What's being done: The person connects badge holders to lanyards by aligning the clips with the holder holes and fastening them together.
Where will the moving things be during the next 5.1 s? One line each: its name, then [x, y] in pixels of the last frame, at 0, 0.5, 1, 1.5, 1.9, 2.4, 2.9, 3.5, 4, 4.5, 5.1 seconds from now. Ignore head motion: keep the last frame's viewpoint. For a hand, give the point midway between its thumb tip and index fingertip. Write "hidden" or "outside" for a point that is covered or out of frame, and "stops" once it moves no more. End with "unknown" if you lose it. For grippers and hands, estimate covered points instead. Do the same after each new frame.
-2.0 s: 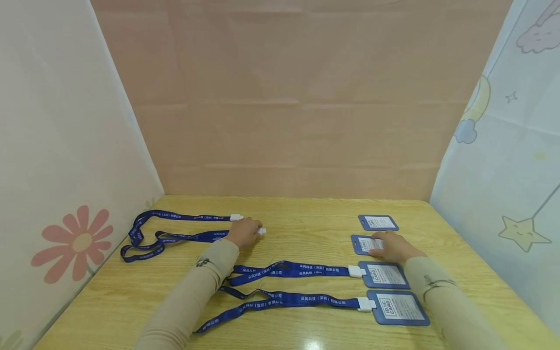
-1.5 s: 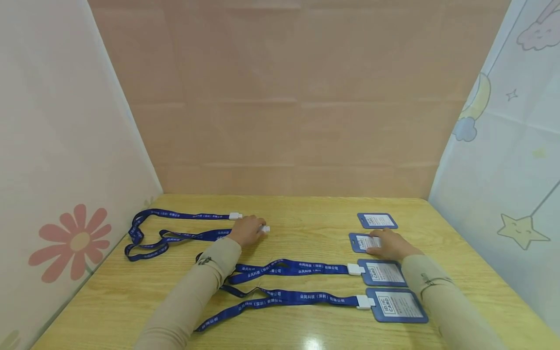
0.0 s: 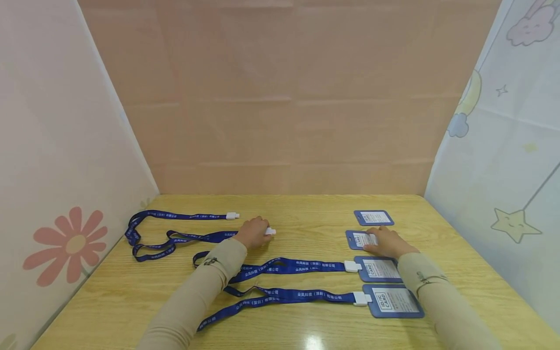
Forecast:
blue lanyard with white clip: [197, 238] [201, 238] [205, 238] [211, 238] [217, 238] [223, 238] [228, 239] [232, 237] [236, 237] [242, 236] [248, 236]
left hand: [273, 236] [274, 236] [278, 236] [285, 233] [288, 231] [293, 232] [297, 233] [302, 231] [305, 231] [311, 234] [318, 235]

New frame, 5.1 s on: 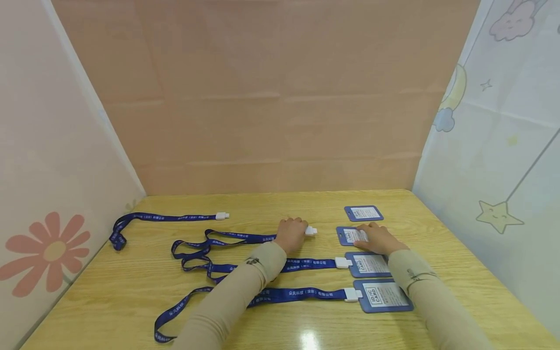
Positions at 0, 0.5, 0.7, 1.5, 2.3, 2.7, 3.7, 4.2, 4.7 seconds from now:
blue lanyard with white clip: [239, 236] [243, 236] [244, 236] [249, 236] [253, 236] [255, 237] stops
left hand: [310, 233] [314, 235] [316, 235] [322, 238] [327, 240] stops

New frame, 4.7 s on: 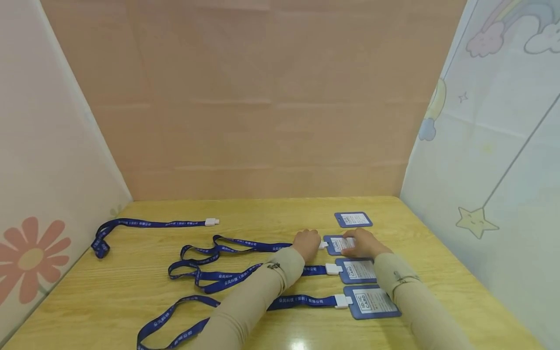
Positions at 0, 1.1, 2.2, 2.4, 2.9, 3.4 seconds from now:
left hand: [319, 247] [319, 247] [321, 247] [319, 247] [316, 249] [267, 226]

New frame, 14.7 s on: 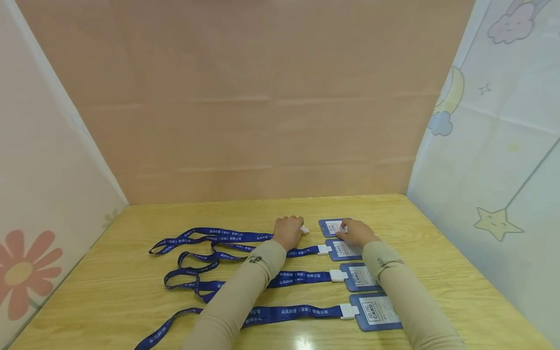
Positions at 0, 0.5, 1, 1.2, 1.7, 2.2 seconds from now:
right hand: [345, 234] [343, 235] [340, 235] [339, 236] [335, 238] [335, 239]

